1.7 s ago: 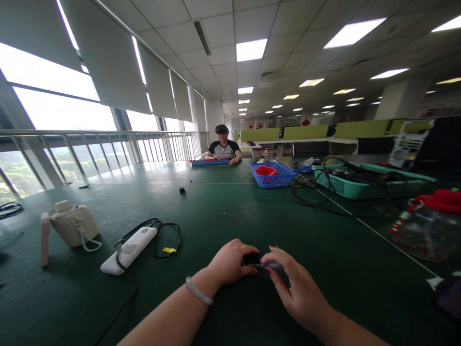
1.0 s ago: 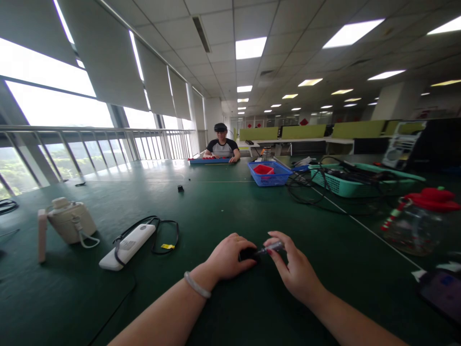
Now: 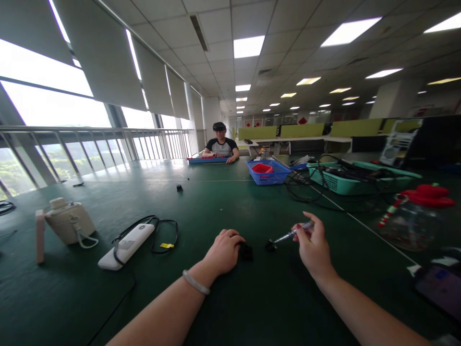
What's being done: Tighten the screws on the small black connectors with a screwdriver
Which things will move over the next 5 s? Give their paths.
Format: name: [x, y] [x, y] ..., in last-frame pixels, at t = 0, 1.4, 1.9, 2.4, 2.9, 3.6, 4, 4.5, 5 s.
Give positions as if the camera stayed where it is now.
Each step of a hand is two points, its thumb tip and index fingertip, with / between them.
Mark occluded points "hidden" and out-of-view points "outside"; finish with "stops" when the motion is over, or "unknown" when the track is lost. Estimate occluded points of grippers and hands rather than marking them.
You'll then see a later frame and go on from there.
silver screwdriver: [295, 232] [289, 242] [289, 244] [290, 245] [287, 245] stops
bunch of small black connectors: [246, 252] [271, 272] [230, 328] [165, 315] [170, 323] [152, 331] [145, 328] [145, 327] [147, 325]
left hand: [240, 244]/[246, 241] [280, 278]/[275, 264] [236, 339]/[240, 317] [159, 323]/[172, 307] [160, 328]/[179, 303] [161, 336]/[166, 311] [144, 321]/[148, 309] [138, 314]/[142, 308] [151, 325]/[153, 299]
right hand: [297, 225]/[303, 213] [293, 227]/[296, 219] [294, 229]/[295, 220] [293, 230]/[292, 221] [291, 230]/[289, 221] stops

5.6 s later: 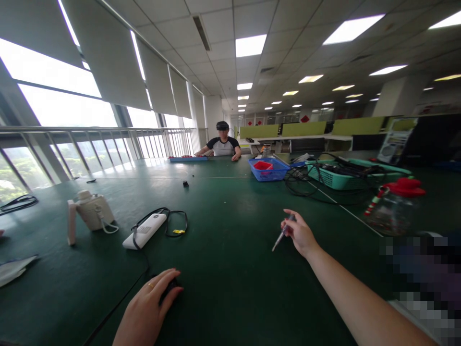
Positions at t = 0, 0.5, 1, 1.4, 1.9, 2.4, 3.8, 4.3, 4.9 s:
left hand: [177, 288]/[177, 272] [175, 285]/[175, 272] [175, 283]/[177, 272] [176, 285]/[178, 273] [164, 278]/[170, 267] [159, 277]/[165, 263] [176, 284]/[169, 271] [175, 279]/[167, 274] [175, 278]/[171, 272]

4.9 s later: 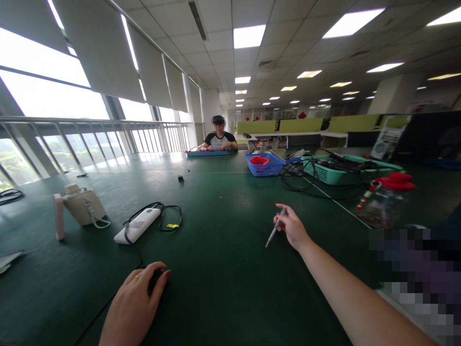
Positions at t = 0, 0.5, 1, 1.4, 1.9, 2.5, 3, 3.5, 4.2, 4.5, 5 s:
bunch of small black connectors: [156, 281] [155, 282] [154, 285] [158, 284] [161, 283] [158, 283] [159, 282] [164, 281] [164, 282] [211, 275] [244, 231]
left hand: [167, 272]/[163, 266] [165, 275]/[164, 264] [167, 275]/[165, 262] [165, 276]/[170, 261] [155, 269]/[161, 259] [140, 282]/[147, 265] [145, 279]/[153, 259] [162, 285]/[171, 262] [161, 287]/[168, 269] [204, 280]/[217, 264] [243, 235]/[248, 226]

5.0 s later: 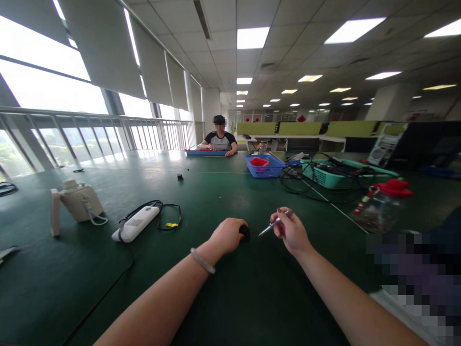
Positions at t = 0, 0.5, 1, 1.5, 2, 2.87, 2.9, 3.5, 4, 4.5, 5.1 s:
silver screwdriver: [274, 223] [259, 243] [253, 246] [252, 252] [253, 250] [255, 250] [255, 250] [257, 249] [258, 249] [259, 244] [260, 245]
left hand: [243, 236]/[248, 228] [242, 232]/[241, 219] [242, 233]/[242, 224] stops
right hand: [278, 209]/[277, 217] [257, 242]/[256, 243] [244, 248]/[249, 250] [242, 252]/[248, 255] [244, 248]/[251, 254] [246, 247]/[254, 253] [246, 247]/[253, 253] [249, 246]/[254, 253] [249, 245]/[254, 252] [251, 241]/[254, 247] [253, 243]/[256, 250]

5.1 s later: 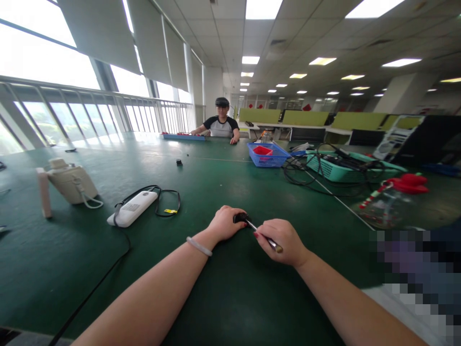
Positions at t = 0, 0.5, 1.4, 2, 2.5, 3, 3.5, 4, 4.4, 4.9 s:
silver screwdriver: [264, 236] [259, 240] [273, 217] [270, 222] [272, 226] [270, 227] [270, 222] [282, 215] stops
left hand: [245, 224]/[246, 214] [244, 224]/[246, 214] [245, 227]/[246, 215] [246, 230]/[248, 217] [247, 233]/[248, 217] [247, 233]/[248, 217] [249, 230]/[252, 215] [247, 224]/[253, 216] [247, 226]/[254, 216] [249, 228]/[254, 218]
right hand: [257, 234]/[259, 241] [250, 236]/[254, 241] [266, 212]/[267, 221] [264, 211]/[264, 224] [264, 215]/[266, 231] [261, 219]/[262, 232] [263, 212]/[262, 225] [284, 201]/[280, 215] [281, 203]/[278, 217] [280, 203]/[277, 218]

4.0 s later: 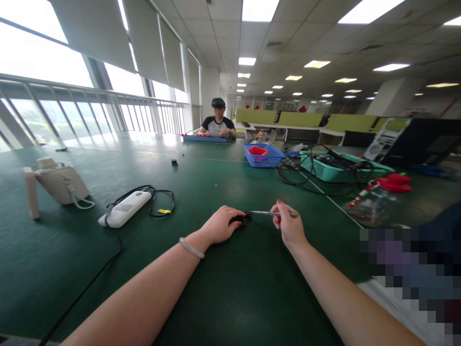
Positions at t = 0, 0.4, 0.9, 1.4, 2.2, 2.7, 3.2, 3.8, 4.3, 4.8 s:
silver screwdriver: [274, 213] [272, 215] [272, 215] [273, 213] [273, 217] [275, 217] [275, 218] [274, 218] [275, 218] [285, 216]
small black connector: [248, 216] [248, 216] [248, 216] [248, 216] [248, 216] [249, 225] [249, 226] [249, 225] [256, 226] [256, 226]
left hand: [241, 223]/[247, 215] [240, 225]/[248, 215] [242, 227]/[247, 217] [231, 214]/[241, 207] [230, 215]/[234, 215] [242, 219]/[242, 209] [250, 233]/[254, 217] [251, 239]/[253, 220] [248, 233]/[251, 228] [247, 235]/[247, 215]
right hand: [277, 200]/[272, 213] [273, 201]/[271, 216] [272, 202]/[270, 216] [273, 202]/[270, 215] [274, 203]/[271, 218] [276, 202]/[274, 218] [276, 203]/[274, 219] [275, 204]/[272, 220] [276, 203]/[273, 220] [286, 199]/[283, 216]

